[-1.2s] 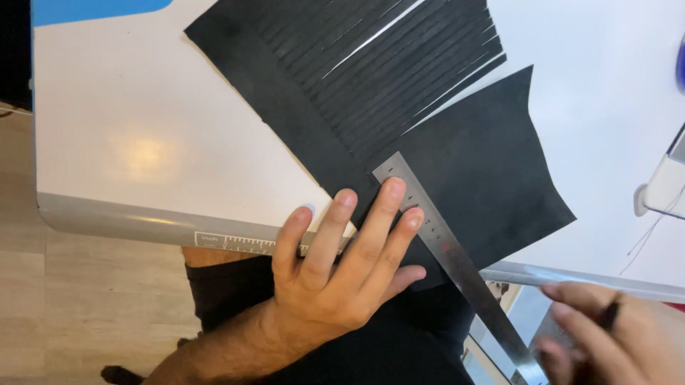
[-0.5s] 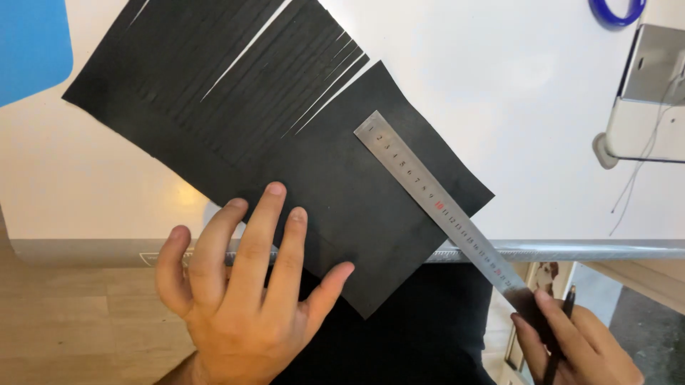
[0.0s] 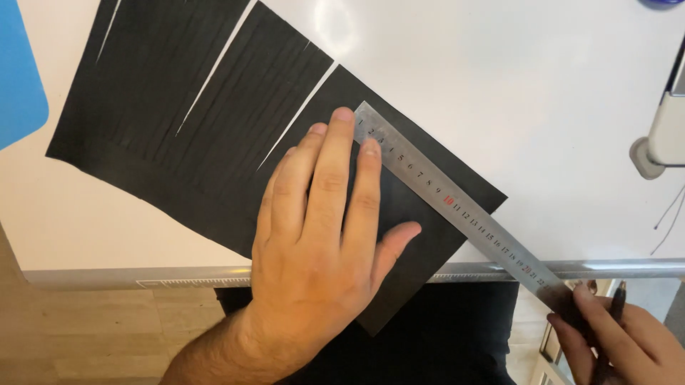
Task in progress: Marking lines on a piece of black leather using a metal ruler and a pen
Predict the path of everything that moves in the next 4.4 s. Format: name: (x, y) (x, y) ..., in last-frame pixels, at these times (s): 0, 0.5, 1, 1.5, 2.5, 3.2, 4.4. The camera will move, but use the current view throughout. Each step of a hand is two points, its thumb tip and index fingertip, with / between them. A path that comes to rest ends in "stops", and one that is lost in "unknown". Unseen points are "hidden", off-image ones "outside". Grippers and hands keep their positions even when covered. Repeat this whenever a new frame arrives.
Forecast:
black fringed leather piece: (262, 155) (256, 171) (258, 178) (270, 175) (270, 168) stops
metal ruler: (484, 231) (484, 222) (489, 223) (472, 204) (488, 221) (474, 192) (456, 194)
black pen: (609, 334) (625, 314) (639, 312) outside (673, 226) (540, 45) (524, 71)
left hand: (421, 230)/(369, 144) (406, 217)/(368, 140) (399, 209)/(367, 139) (396, 221)/(368, 147) (409, 227)/(370, 151) (409, 214)/(375, 145) (396, 210)/(368, 142)
right hand: (558, 319)/(578, 283) (568, 308)/(590, 281) (583, 315)/(601, 277) (668, 273)/(645, 205) (608, 212)/(560, 151) (391, 95)/(402, 79) (398, 110)/(418, 98)

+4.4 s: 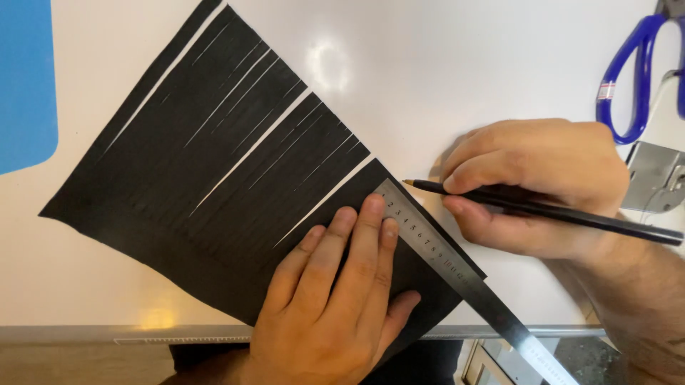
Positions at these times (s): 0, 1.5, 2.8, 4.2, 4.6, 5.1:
black fringed leather piece: (273, 214) (273, 214) (273, 214) (273, 214) (273, 214) (280, 231)
metal ruler: (474, 290) (449, 263) (449, 259) (448, 262) (466, 312) (470, 277)
black pen: (546, 211) (488, 246) (483, 246) (488, 248) (566, 371) outside
left hand: (420, 295)/(392, 223) (416, 271)/(384, 216) (417, 276)/(386, 217) (418, 280)/(385, 216) (414, 310)/(384, 228) outside
right hand: (434, 210)/(451, 203) (416, 218)/(431, 204) (415, 219)/(430, 201) (417, 219)/(431, 204) (503, 374)/(539, 326) (531, 373)/(547, 369)

